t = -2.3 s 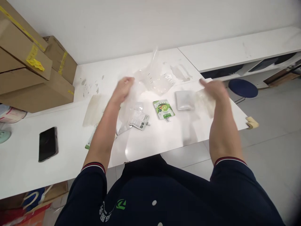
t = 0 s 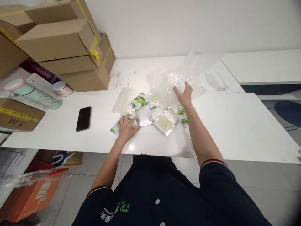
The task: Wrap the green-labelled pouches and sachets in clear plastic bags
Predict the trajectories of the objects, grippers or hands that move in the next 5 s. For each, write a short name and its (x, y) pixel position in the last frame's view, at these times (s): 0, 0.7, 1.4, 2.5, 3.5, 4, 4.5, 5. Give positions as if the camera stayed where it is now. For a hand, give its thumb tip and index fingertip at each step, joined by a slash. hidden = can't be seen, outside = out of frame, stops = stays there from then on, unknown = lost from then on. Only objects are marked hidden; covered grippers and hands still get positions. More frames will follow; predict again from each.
green-labelled spout pouch: (120, 126) (134, 116) (142, 107) (144, 134) (121, 134) (118, 135) (113, 133) (111, 131)
small clear plastic bag: (123, 100) (124, 96) (116, 97) (107, 85) (111, 118) (110, 119) (106, 124) (110, 120)
left hand: (138, 124)/(135, 118) (127, 106)/(123, 99) (104, 107)/(106, 112) (96, 112)/(99, 109) (108, 148)/(106, 145) (109, 147)/(112, 143) (99, 136)/(102, 137) (101, 130)/(99, 125)
right hand: (175, 88)/(184, 81) (169, 91)/(185, 79) (147, 114)/(146, 113) (150, 134)/(148, 122) (119, 129)/(117, 127) (115, 131)/(113, 124) (118, 127)/(118, 128) (118, 132)/(109, 126)

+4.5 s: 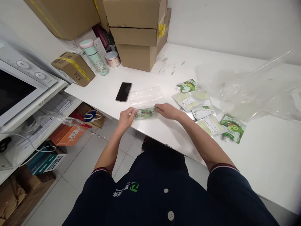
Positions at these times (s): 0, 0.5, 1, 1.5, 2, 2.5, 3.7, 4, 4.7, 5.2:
green-labelled spout pouch: (145, 113) (142, 111) (145, 120) (145, 113) (147, 121) (150, 118) (148, 91) (151, 88) (146, 92) (146, 92)
pale green foil sachet: (186, 101) (186, 101) (186, 101) (186, 101) (186, 101) (186, 101) (185, 96) (205, 103) stops
small clear plastic bag: (145, 102) (147, 101) (149, 113) (147, 112) (154, 116) (151, 116) (148, 91) (151, 88) (146, 92) (146, 92)
clear bubble wrap bag: (208, 78) (208, 78) (208, 78) (208, 78) (208, 78) (208, 78) (208, 78) (209, 78) (165, 107) (164, 107)
left hand: (137, 110)/(137, 112) (135, 106)/(135, 101) (136, 124)/(141, 117) (141, 111)/(137, 105) (153, 116)/(149, 110) (155, 114)/(157, 110) (144, 87)/(144, 83) (147, 88)/(149, 81) (146, 119)/(153, 120) (146, 122)/(152, 120)
right hand: (155, 109)/(153, 110) (150, 115)/(144, 106) (160, 119)/(153, 118) (152, 115)/(151, 110) (161, 124)/(154, 116) (167, 115)/(159, 105) (185, 95)/(182, 94) (215, 85)/(219, 79) (179, 100)/(178, 102) (195, 99)/(197, 98)

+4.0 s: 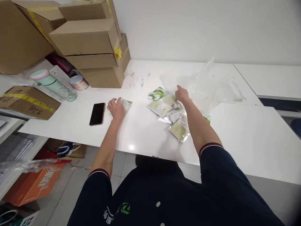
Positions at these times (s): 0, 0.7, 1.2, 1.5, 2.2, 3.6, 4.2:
green-labelled spout pouch: (157, 94) (157, 94) (157, 94) (162, 90) (165, 92) (135, 130) (137, 128)
clear bubble wrap bag: (172, 85) (143, 120) (143, 119) (142, 120) (90, 70) (147, 125) (146, 125)
left hand: (121, 106)/(121, 99) (128, 137)/(134, 136) (128, 140)/(134, 136) (128, 141)/(134, 137) (91, 60)/(101, 54) (144, 147)/(145, 144) (130, 137)/(132, 138)
right hand: (177, 91)/(179, 85) (151, 111)/(152, 112) (167, 105)/(169, 104) (162, 96)/(165, 92) (176, 91)/(174, 87) (149, 131)/(144, 130) (150, 131)/(145, 128)

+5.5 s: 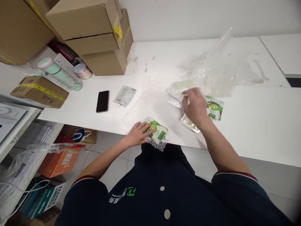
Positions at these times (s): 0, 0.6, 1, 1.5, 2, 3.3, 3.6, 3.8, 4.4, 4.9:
green-labelled spout pouch: (157, 131) (156, 122) (159, 120) (159, 121) (160, 112) (135, 92) (135, 90) (135, 88) (136, 91) (136, 91)
clear bubble wrap bag: (148, 113) (156, 110) (156, 107) (157, 114) (153, 109) (136, 91) (136, 89) (136, 88) (136, 91) (136, 91)
clear plastic bag: hidden hidden hidden hidden hidden (226, 79) (226, 79) (224, 72) (160, 95) (153, 84)
left hand: (149, 140)/(155, 130) (149, 113)/(148, 109) (142, 125)/(153, 116) (141, 114)/(146, 116) (146, 119)/(151, 110) (139, 98)/(139, 91) (141, 103)/(142, 98) (141, 104)/(142, 98) (146, 97)/(149, 98) (132, 87)/(137, 78)
right hand: (181, 98)/(179, 92) (159, 117)/(158, 119) (169, 117)/(169, 108) (166, 124)/(160, 117) (159, 110)/(161, 104) (139, 89)/(140, 89) (198, 72)/(204, 65) (231, 75)/(239, 72) (179, 91)/(172, 99) (168, 100)/(169, 92)

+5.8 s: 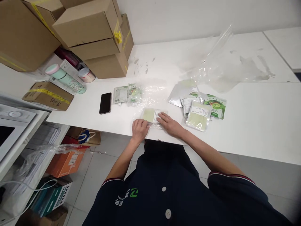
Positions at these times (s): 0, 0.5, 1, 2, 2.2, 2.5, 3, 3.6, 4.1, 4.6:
pale green foil sachet: (154, 116) (153, 121) (154, 111) (155, 114) (153, 112) (155, 115) (157, 117) (155, 121) (147, 121) (151, 89)
clear plastic bag: (153, 104) (153, 106) (154, 104) (155, 113) (153, 111) (154, 114) (157, 117) (155, 121) (148, 121) (151, 88)
left hand: (149, 123)/(148, 123) (146, 125)/(150, 123) (147, 104)/(148, 98) (138, 110)/(147, 105) (149, 116)/(153, 112) (152, 119)/(157, 114) (136, 115)/(146, 107) (146, 110)/(148, 104) (147, 109)/(148, 109) (154, 100)/(153, 95)
right hand: (162, 122)/(155, 117) (162, 137)/(156, 122) (161, 106)/(163, 109) (162, 116)/(162, 120) (161, 112)/(162, 115) (159, 110)/(160, 104) (155, 116)/(157, 115) (158, 119)/(153, 114) (150, 112)/(150, 106) (155, 85)/(157, 82)

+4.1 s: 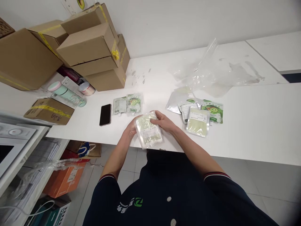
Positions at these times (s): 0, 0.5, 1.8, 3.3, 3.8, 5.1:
pale green foil sachet: (198, 122) (198, 122) (198, 122) (190, 121) (164, 134) (167, 131)
pale green foil sachet: (148, 130) (149, 98) stops
clear plastic bag: (148, 130) (149, 98) (152, 98) stops
clear plastic bag: hidden hidden (171, 101) (166, 127) (159, 128) (161, 121)
left hand: (147, 118)/(148, 118) (153, 109)/(152, 103) (156, 97)/(157, 98) (153, 140)/(154, 137) (151, 145)/(154, 136) (153, 129)/(163, 125)
right hand: (151, 122)/(149, 116) (153, 94)/(155, 92) (187, 93)/(187, 97) (193, 125)/(183, 118) (177, 144)/(165, 137) (168, 142)/(168, 127)

